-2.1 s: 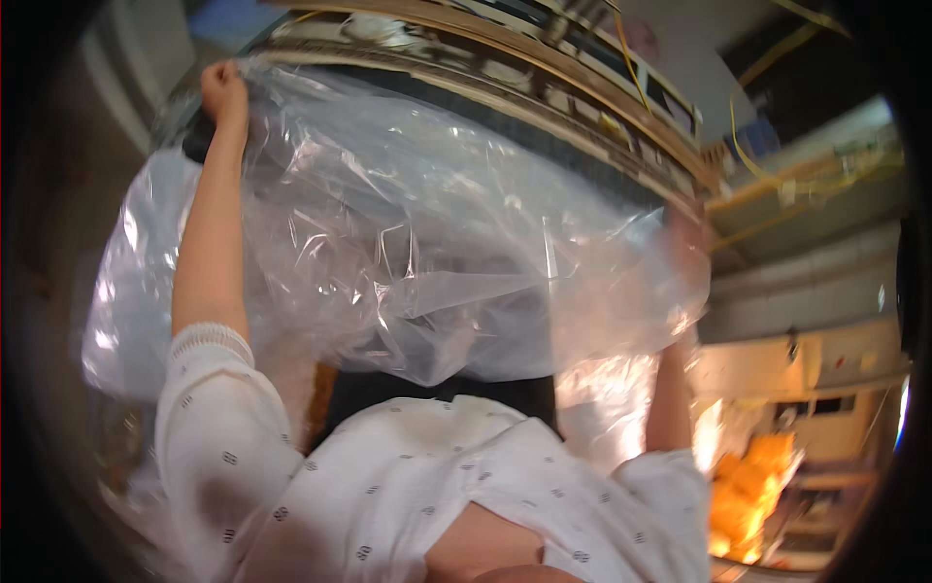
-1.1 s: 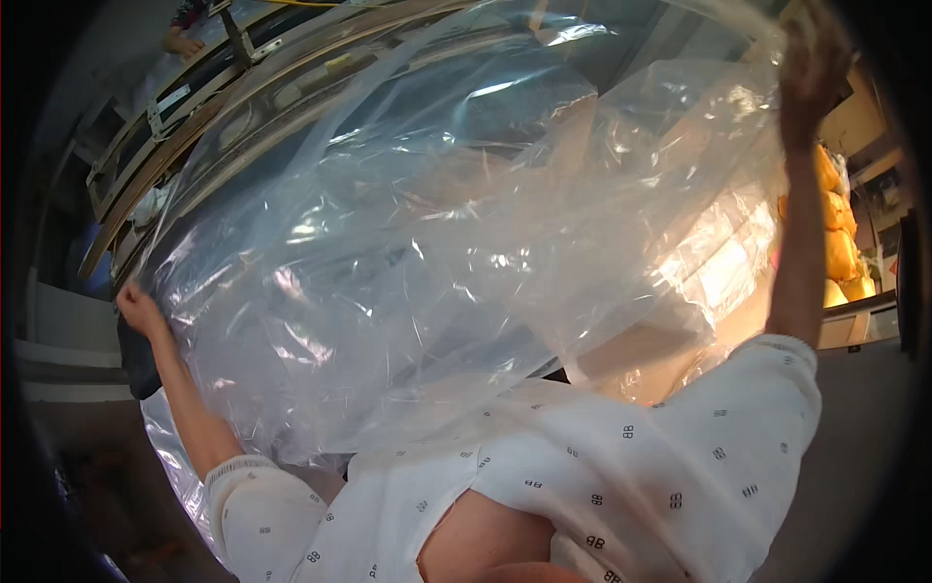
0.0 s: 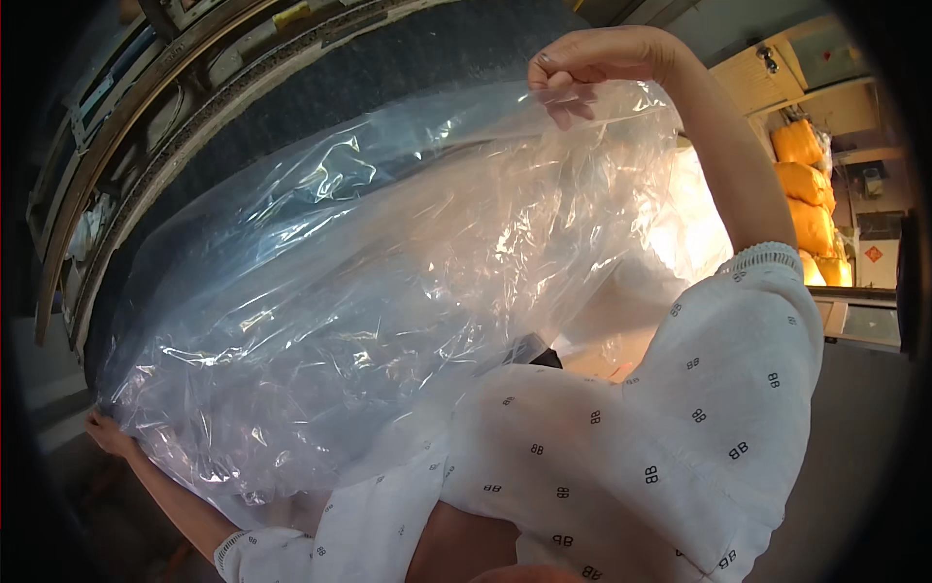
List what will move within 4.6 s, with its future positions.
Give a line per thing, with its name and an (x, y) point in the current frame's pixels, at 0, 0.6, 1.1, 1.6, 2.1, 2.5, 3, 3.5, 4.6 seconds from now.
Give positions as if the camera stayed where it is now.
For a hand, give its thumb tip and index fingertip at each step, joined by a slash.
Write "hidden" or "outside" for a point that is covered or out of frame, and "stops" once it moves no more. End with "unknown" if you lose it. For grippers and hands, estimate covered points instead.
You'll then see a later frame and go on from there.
large clear plastic sheet: (393, 284) (379, 294) (364, 304) (294, 289) (280, 273) (271, 294) (250, 293) (250, 313) (328, 327)
left hand: (92, 410)/(91, 414) (87, 429)/(88, 433) (110, 502)/(103, 489) (80, 349)/(81, 346) (77, 314)/(79, 322) (75, 355)/(75, 349) (56, 359)/(64, 351) (77, 431)/(77, 420) (65, 290)/(58, 269)
right hand: (540, 53)/(555, 104) (519, 87)/(524, 89) (498, 69)/(500, 62) outside outside outside outside (581, 6)/(579, 11) (406, 93)/(434, 100)

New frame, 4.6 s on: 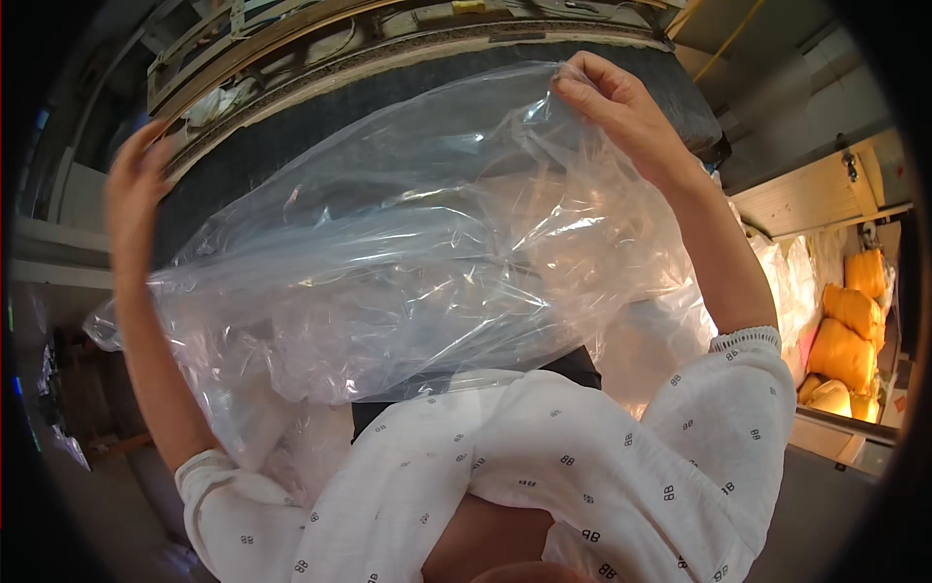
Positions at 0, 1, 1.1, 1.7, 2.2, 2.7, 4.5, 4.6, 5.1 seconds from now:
large clear plastic sheet: (430, 255) (563, 282) (575, 237) (478, 209) (374, 244) (335, 276) (461, 277) (462, 276) (481, 257)
left hand: (165, 139)/(161, 123) (114, 287)/(113, 288) (129, 258)/(129, 261) (134, 272)/(128, 272) (121, 247)/(123, 252) (138, 221)/(140, 227) (123, 273)/(121, 277) (123, 272)/(122, 277) (122, 283)/(120, 288)
right hand: (561, 86)/(577, 100) (779, 224)/(778, 226) (817, 173)/(813, 168) (691, 98)/(698, 88) (486, 320)/(449, 287) (684, 103)/(644, 65) (627, 184)/(632, 161) (620, 183)/(622, 163) (707, 172)/(711, 175)

